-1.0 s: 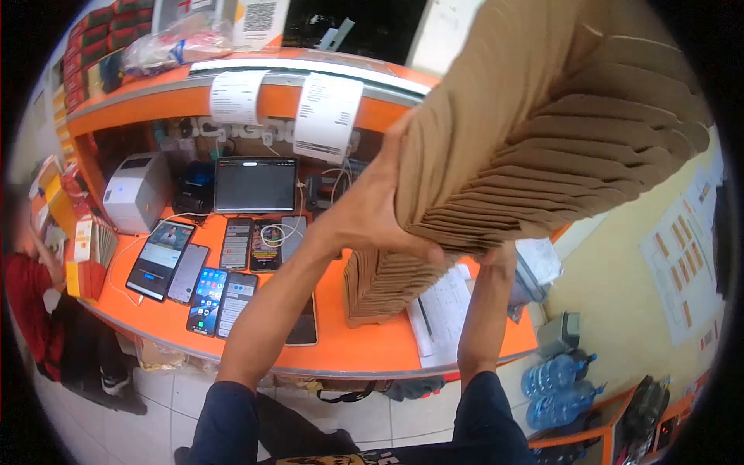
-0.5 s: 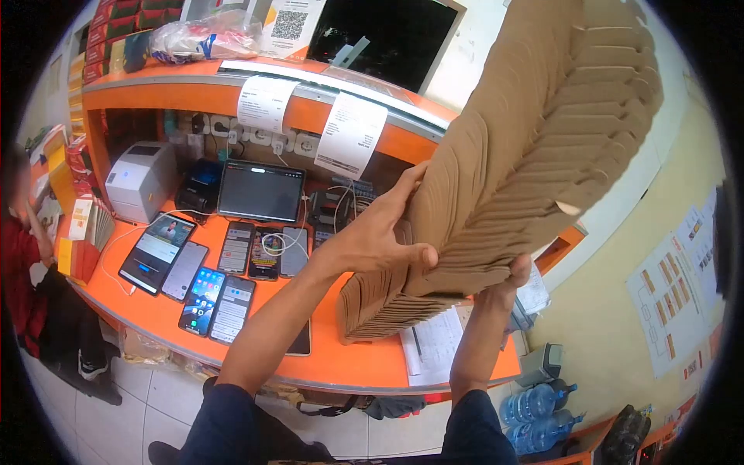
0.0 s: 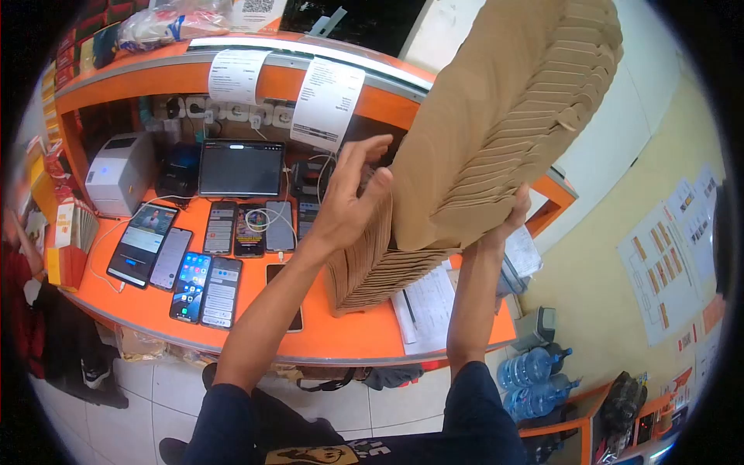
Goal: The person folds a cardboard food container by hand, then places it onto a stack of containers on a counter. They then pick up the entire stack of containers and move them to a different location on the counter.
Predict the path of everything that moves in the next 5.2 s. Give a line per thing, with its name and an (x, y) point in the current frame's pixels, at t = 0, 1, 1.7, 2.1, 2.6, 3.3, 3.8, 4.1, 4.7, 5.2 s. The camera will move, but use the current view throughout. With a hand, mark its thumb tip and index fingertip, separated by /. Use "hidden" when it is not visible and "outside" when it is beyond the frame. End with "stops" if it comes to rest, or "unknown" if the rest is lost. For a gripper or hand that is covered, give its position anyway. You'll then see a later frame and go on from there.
tall stack of brown cardboard food containers: (471, 157) (445, 164) (454, 160) (467, 160) (456, 167) (455, 164) (472, 158) (470, 161) (467, 152) (432, 169)
left hand: (408, 188)/(391, 138) (375, 192)/(383, 162) (413, 225)/(382, 148) (424, 236)/(396, 139) (440, 221)/(408, 120) (484, 154)/(448, 79) (520, 148)/(474, 84) (589, 104)/(550, 50) (499, 100)/(465, 48) (473, 129)/(457, 86)
right hand: (526, 185)/(497, 147) (503, 157)/(469, 134) (492, 187)/(466, 141) (492, 192)/(468, 160) (477, 215)/(459, 154) (513, 134)/(490, 114) (519, 155)/(492, 140) (559, 104)/(519, 74) (549, 126)/(508, 88) (494, 117)/(466, 102)

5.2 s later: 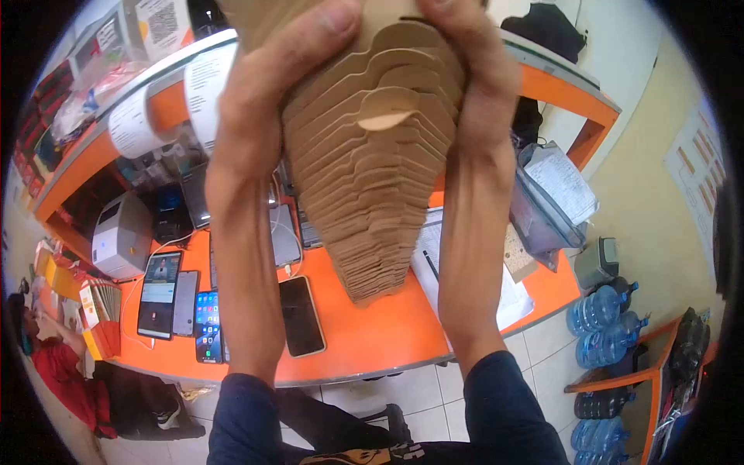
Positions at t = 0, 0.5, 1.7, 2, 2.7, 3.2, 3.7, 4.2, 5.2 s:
tall stack of brown cardboard food containers: (372, 134) (303, 204) hidden hidden outside hidden (38, 291) (44, 276) (54, 320)
right hand: outside/(403, 3) outside unknown

